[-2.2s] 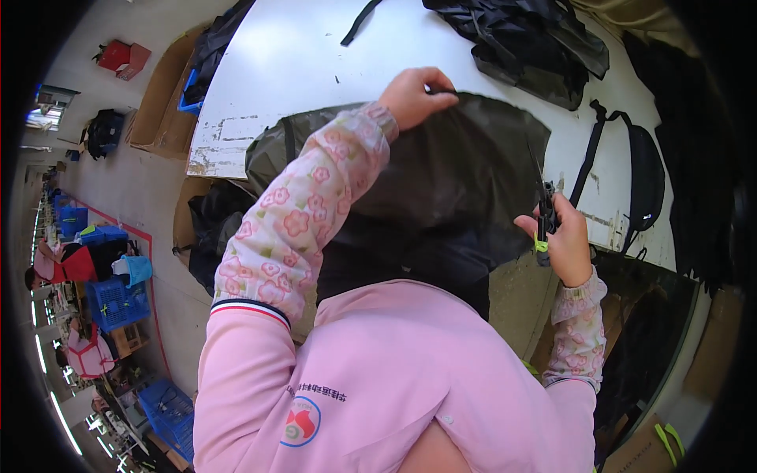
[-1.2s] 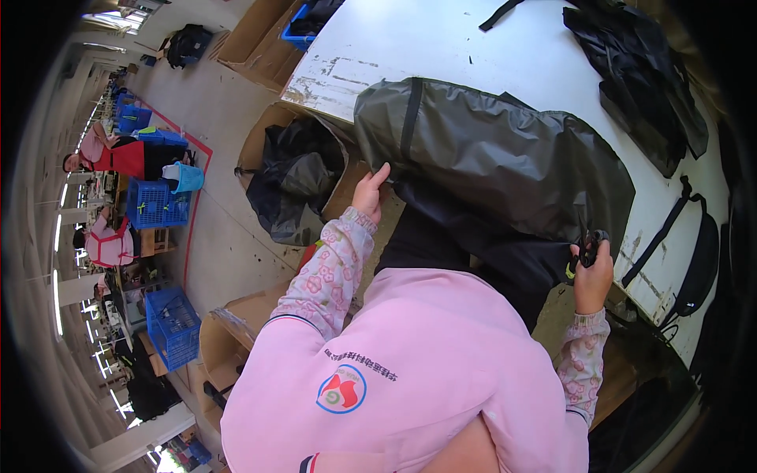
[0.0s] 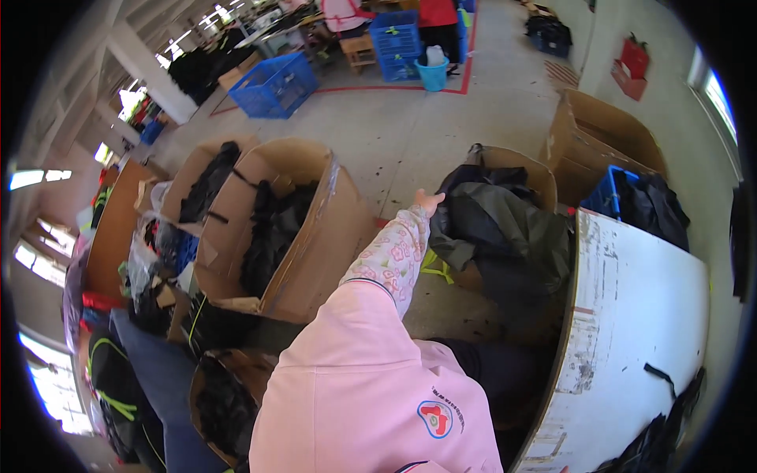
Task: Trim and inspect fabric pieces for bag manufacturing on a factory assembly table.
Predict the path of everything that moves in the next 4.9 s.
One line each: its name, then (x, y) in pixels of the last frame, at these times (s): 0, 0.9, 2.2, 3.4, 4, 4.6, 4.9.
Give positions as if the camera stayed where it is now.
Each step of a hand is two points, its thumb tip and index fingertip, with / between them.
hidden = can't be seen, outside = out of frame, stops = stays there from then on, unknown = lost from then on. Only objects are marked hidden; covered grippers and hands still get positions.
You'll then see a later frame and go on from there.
black scissors with neon-green ribbon: hidden (605, 443) outside hidden outside outside (578, 436)
olive and black fabric bag piece: (503, 227) (535, 233) stops
olive and black fabric bag piece: hidden hidden outside outside (537, 453) (542, 441) (542, 419)
left hand: (434, 187)/(411, 183) (229, 220)/(227, 227) outside (640, 357)/(641, 344) (588, 377)/(598, 379) (572, 367)/(586, 365) (572, 385)/(582, 382)
right hand: (570, 465)/(581, 470) (601, 428)/(612, 429) outside unknown

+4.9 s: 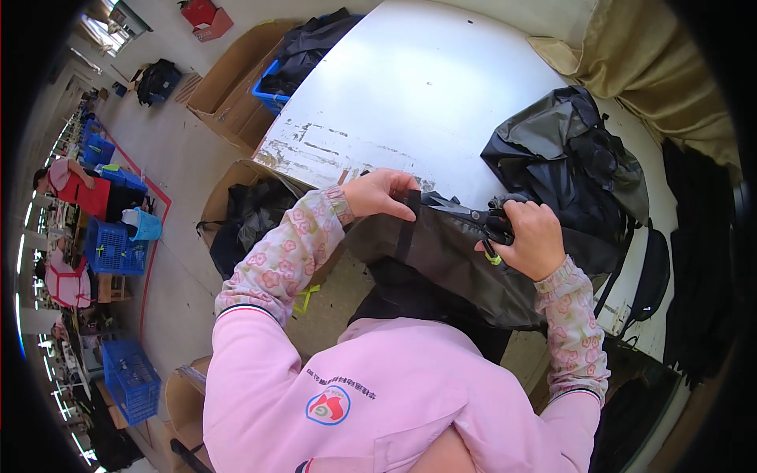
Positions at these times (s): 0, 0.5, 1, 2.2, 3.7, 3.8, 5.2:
black scissors with neon-green ribbon: (483, 219) (483, 217) (482, 218) (556, 270) (547, 297) (547, 297) (517, 291)
olive and black fabric bag piece: (444, 260) (447, 262) (446, 266) (447, 231) (463, 226) (463, 226) (436, 233)
left hand: (413, 220)/(417, 204) (424, 225)/(427, 207) (427, 226)/(426, 197) (434, 136)/(439, 116) (497, 287)/(503, 283) (497, 286)/(504, 283) (363, 225)/(351, 218)
right hand: (483, 245)/(512, 221) (487, 248)/(512, 222) (486, 249)/(510, 221) (535, 287)/(557, 281) (537, 321)/(566, 302) (539, 323)/(568, 302) (499, 308)/(516, 297)

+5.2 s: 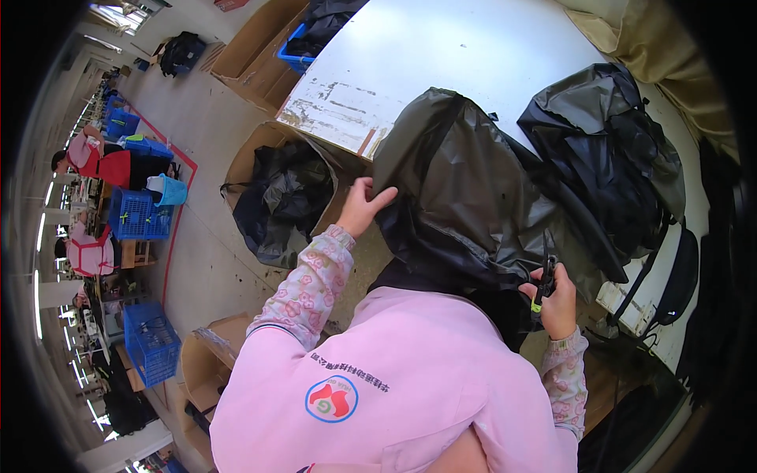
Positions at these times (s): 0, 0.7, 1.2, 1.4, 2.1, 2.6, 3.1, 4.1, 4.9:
black scissors with neon-green ribbon: (546, 272) (542, 275) (497, 183) (507, 176) (516, 179) (550, 176) (636, 226) (681, 223) hidden
olive and black fabric bag piece: (467, 201) (395, 199) (344, 197) (359, 192) (416, 197) (370, 191) (268, 196) hidden (281, 174)
olive and black fabric bag piece: hidden hidden hidden hidden hidden hidden hidden (605, 127) (710, 162)
left hand: (391, 187)/(379, 180) (338, 167)/(362, 155) (347, 137)/(387, 122) (362, 135)/(405, 113) (372, 142)/(416, 123) (284, 134)/(313, 117) (204, 212)/(211, 214) (518, 50)/(505, 46) (557, 33)/(573, 20)
right hand: (526, 288)/(546, 279) (526, 280)/(541, 278) (512, 188)/(535, 181) (524, 180)/(546, 178) (524, 180)/(552, 185) (541, 174)/(565, 175) (625, 215)/(636, 217) (666, 217)/(672, 229) unknown

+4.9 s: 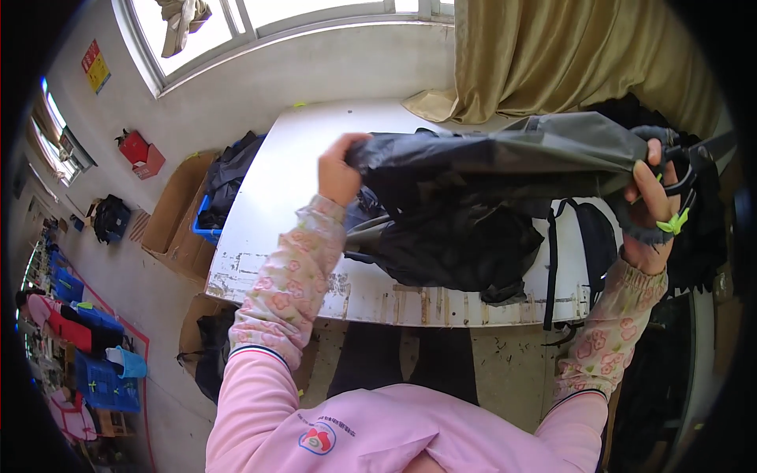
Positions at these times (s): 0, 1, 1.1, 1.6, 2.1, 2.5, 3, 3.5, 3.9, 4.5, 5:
black scissors with neon-green ribbon: (680, 163) (541, 279) (520, 276) (503, 261) (416, 266) (417, 269) (460, 268) (457, 362) (454, 343) (478, 339) (481, 346)
olive and black fabric bag piece: (497, 166) (407, 311) (403, 306) (398, 302) (375, 306) (375, 307) (385, 304) (388, 296) (388, 294) (383, 296) (380, 297)
left hand: (359, 160)/(365, 142) (353, 246)/(354, 233) (352, 249)/(351, 242) (368, 258)/(368, 250) (374, 281)/(372, 276) (377, 283)/(373, 279) (366, 263)/(363, 259) (420, 356)/(429, 347) (423, 346)/(429, 340) (434, 350)/(433, 339) (438, 349)/(435, 341)
right hand: (633, 171)/(641, 152) (520, 290)/(529, 286) (503, 285)/(515, 278) (491, 274)/(503, 265) (425, 292)/(443, 259) (426, 296)/(442, 263) (451, 288)/(474, 273) (446, 367)/(460, 353) (450, 345)/(460, 341) (456, 354)/(477, 339) (487, 370)/(504, 343)

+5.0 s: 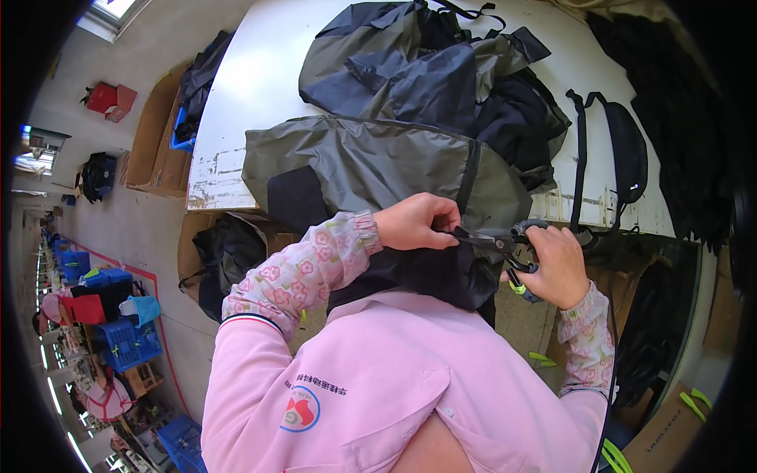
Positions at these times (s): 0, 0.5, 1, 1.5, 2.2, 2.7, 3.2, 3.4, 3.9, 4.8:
black scissors with neon-green ribbon: (505, 245) (507, 246) (503, 245) (474, 242) (459, 252) (519, 186) (543, 126) (531, 133) (588, 160) (520, 142)
olive and black fabric bag piece: (378, 177) (378, 179) (373, 178) (373, 193) (332, 208) (220, 264) (202, 262) stops
olive and black fabric bag piece: (432, 85) (432, 85) (432, 85) (432, 85) (432, 85) (432, 85) (432, 85) (441, 99) (337, 138) (309, 162)
left hand: (454, 245)/(449, 234) (454, 248)/(449, 237) (454, 246)/(450, 237) (339, 217)/(307, 197) (262, 239)/(269, 224) (136, 295)/(133, 293) (345, 157)/(334, 124) (409, 121)/(409, 107) (215, 117)/(221, 112) (312, 161)/(336, 151)
right hand: (510, 277)/(533, 245) (516, 274)/(537, 252) (509, 274)/(530, 250) (460, 260)/(475, 243) (462, 262)/(463, 248) (498, 198)/(515, 193) (530, 132)/(546, 125) (522, 143)/(534, 137) (567, 157)/(578, 157) (484, 159)/(500, 137)

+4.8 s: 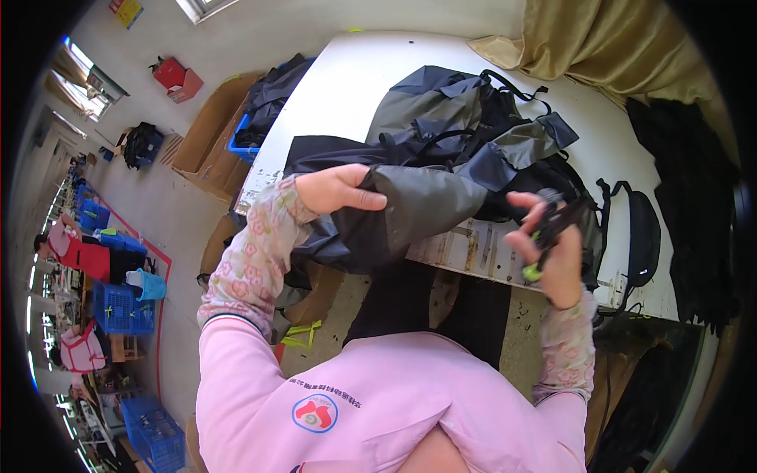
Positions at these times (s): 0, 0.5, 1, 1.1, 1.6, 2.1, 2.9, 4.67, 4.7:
black scissors with neon-green ribbon: (551, 225) (496, 141) (640, 185) (655, 216) (590, 294) (464, 238) (459, 242) (526, 285) (529, 285)
olive and black fabric bag piece: (384, 207) (373, 209) (420, 216) (416, 235) (439, 277) (416, 278) (412, 284) (409, 229) (410, 231)
left hand: (385, 206)/(403, 203) (367, 183)/(343, 160) (301, 252)/(300, 232) (283, 240)/(288, 215) (401, 219)/(407, 217) (408, 236)/(414, 231) (407, 244)/(414, 236) (477, 286)/(480, 277) (477, 285)/(481, 275)
right hand: (520, 235)/(536, 219) (458, 171)/(477, 164) (596, 192)/(608, 173) (612, 225)/(626, 214) (575, 292)/(583, 296) (469, 265)/(492, 238) (464, 268)/(487, 243) (504, 293)/(521, 283) (510, 298)/(531, 285)

